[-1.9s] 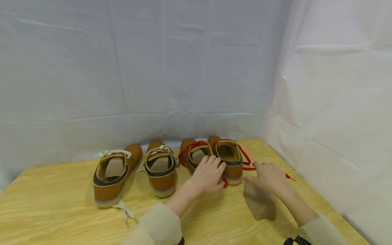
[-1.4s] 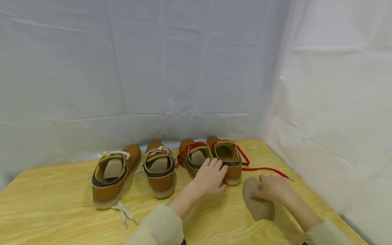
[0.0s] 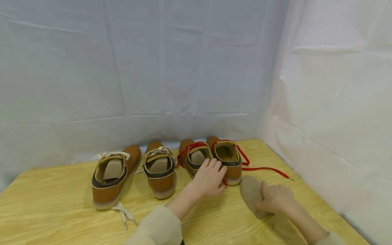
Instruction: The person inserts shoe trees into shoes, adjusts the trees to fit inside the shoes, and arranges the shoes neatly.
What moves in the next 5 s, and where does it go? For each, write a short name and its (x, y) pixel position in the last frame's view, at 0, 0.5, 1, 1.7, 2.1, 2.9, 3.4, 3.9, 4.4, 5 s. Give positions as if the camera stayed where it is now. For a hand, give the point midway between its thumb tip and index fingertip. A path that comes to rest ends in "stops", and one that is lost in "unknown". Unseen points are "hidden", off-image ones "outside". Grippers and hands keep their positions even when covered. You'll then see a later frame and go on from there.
brown cardboard shoe tree: (254, 197) (255, 194) (257, 180) (248, 164) (244, 162) (246, 159) (243, 156) (241, 155) (237, 155) (236, 154)
right hand: (254, 196) (255, 191) (261, 181) (253, 166) (249, 164) (250, 159) (247, 156) (243, 153) (237, 150) (233, 148)

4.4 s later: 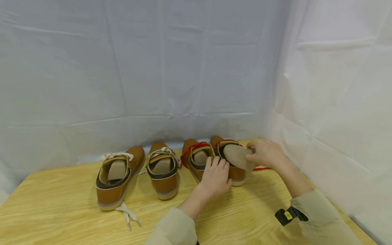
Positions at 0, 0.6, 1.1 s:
right hand: (240, 151) (236, 149) (233, 147)

